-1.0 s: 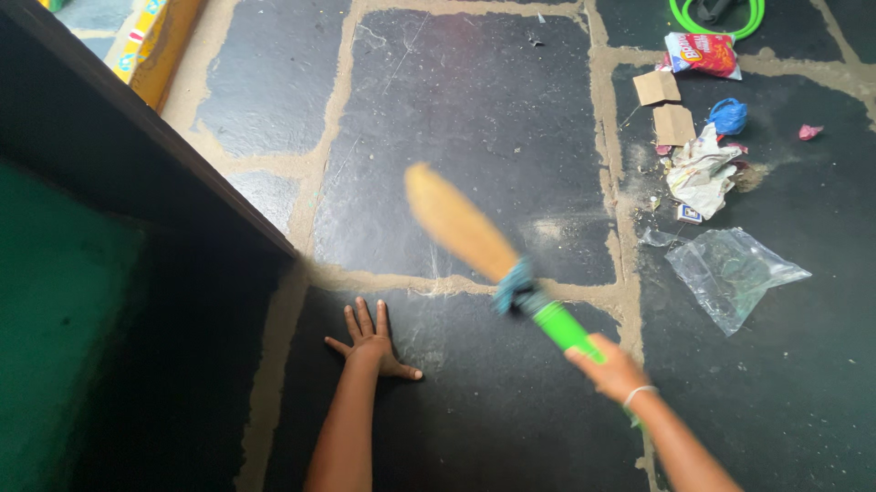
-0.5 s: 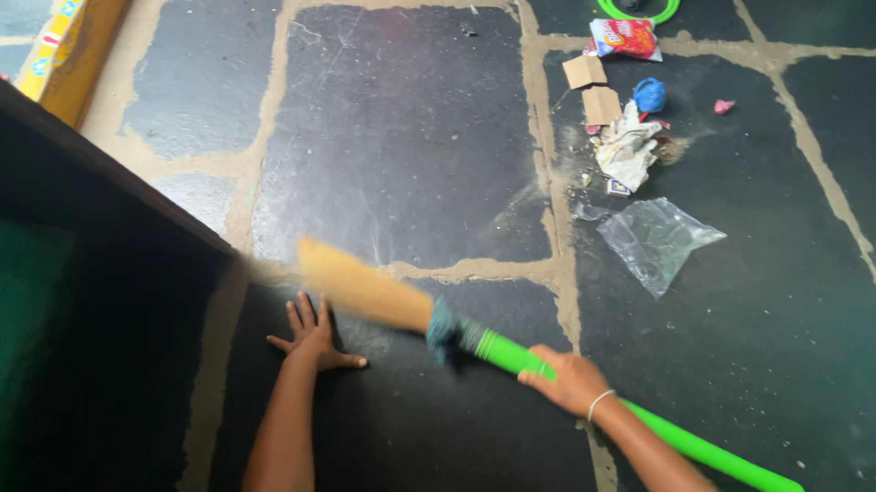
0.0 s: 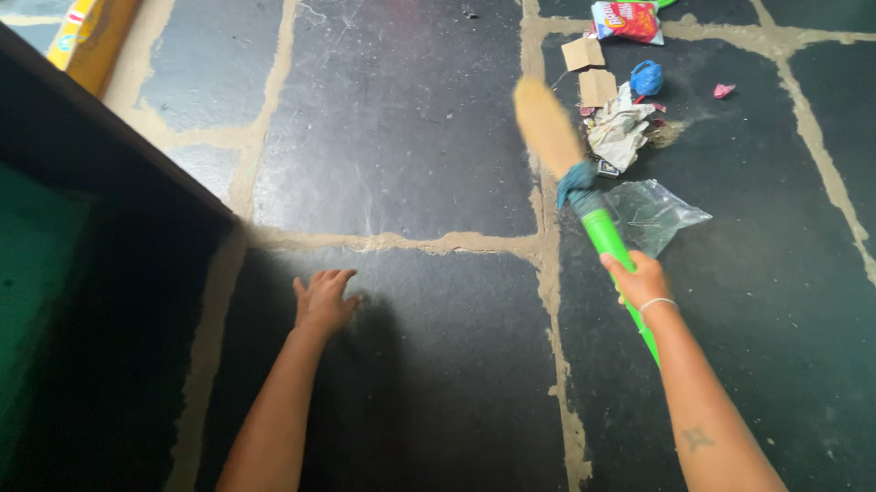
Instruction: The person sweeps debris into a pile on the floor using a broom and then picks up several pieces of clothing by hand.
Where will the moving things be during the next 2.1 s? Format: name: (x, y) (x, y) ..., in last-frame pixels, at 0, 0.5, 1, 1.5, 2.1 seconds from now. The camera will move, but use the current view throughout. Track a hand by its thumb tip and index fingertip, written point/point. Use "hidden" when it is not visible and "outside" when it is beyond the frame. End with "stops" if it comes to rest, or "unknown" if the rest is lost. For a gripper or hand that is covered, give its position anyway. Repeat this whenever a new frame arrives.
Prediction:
grass broom with green handle: (597, 223) (535, 294) (537, 328) (548, 399) (629, 386)
left hand: (358, 299)/(352, 271) (323, 290)/(321, 288) (316, 266)/(305, 276) (372, 239)/(361, 242) (385, 282)/(381, 275)
right hand: (604, 262)/(615, 268) (519, 311)/(535, 293) (526, 347)/(545, 324) (540, 407)/(552, 377) (633, 407)/(634, 373)

